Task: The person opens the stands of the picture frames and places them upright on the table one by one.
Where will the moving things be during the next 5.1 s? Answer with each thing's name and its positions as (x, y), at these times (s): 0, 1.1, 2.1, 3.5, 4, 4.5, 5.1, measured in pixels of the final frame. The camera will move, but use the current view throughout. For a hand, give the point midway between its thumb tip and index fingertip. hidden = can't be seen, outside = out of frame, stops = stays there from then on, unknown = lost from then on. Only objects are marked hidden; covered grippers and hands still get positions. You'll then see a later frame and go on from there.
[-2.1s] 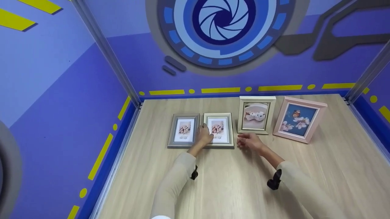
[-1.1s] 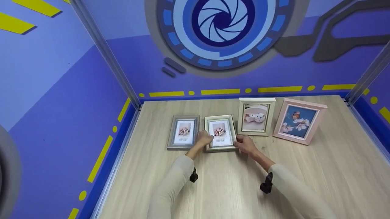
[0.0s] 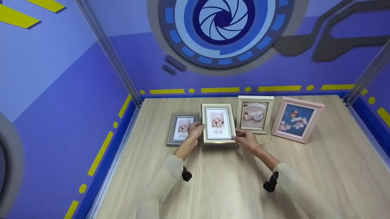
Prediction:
gold picture frame: (218, 123) (227, 124) (239, 134) (248, 133) (249, 135) (246, 135) (241, 133)
left hand: (206, 127) (216, 130) (239, 138) (243, 144) (238, 142) (236, 139) (231, 137)
right hand: (235, 135) (242, 131) (245, 132) (245, 137) (248, 136) (252, 135) (255, 134)

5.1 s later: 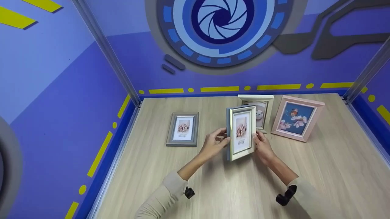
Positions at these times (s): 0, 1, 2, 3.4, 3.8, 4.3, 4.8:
gold picture frame: (241, 132) (217, 125) (215, 113) (217, 115) stops
left hand: (231, 136) (206, 129) (203, 115) (206, 118) (206, 118) (187, 119) (172, 130)
right hand: (255, 133) (236, 129) (230, 121) (233, 125) (234, 127) (227, 137) (211, 142)

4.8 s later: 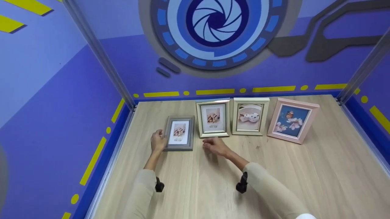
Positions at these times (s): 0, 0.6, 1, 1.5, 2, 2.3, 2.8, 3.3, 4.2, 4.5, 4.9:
gray picture frame: (179, 133) (180, 132) (181, 133) (181, 135) (182, 138) (181, 139) (176, 134) (176, 126) (208, 127) (219, 133) (229, 138)
left hand: (167, 135) (169, 138) (170, 141) (167, 143) (168, 144) (167, 145) (164, 139) (165, 132) (195, 131) (206, 136) (218, 141)
right hand: (208, 145) (201, 144) (197, 145) (198, 145) (199, 145) (198, 145) (195, 143) (198, 136) (228, 137) (236, 140) (242, 143)

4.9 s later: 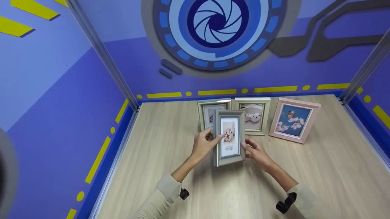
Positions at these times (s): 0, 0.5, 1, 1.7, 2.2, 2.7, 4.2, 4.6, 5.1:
gray picture frame: (230, 137) (236, 141) (241, 142) (246, 141) (245, 142) (250, 144) (250, 144) (245, 143) (237, 142)
left hand: (219, 140) (230, 144) (238, 149) (244, 153) (242, 154) (236, 151) (242, 149) (240, 150) (230, 150)
right hand: (243, 143) (247, 144) (249, 144) stops

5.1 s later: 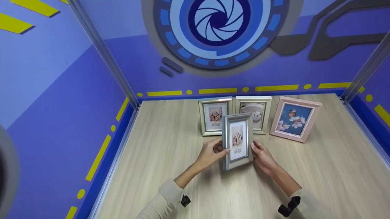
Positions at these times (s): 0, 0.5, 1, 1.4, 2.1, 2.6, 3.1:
gray picture frame: (238, 141) (224, 141) (203, 138) (192, 134) (181, 126) (178, 124) hidden
left hand: (231, 148) (212, 146) (192, 146) (181, 143) (169, 134) (168, 133) unknown
right hand: (253, 143) (244, 144) (224, 140) (212, 135) (200, 131) (197, 130) unknown

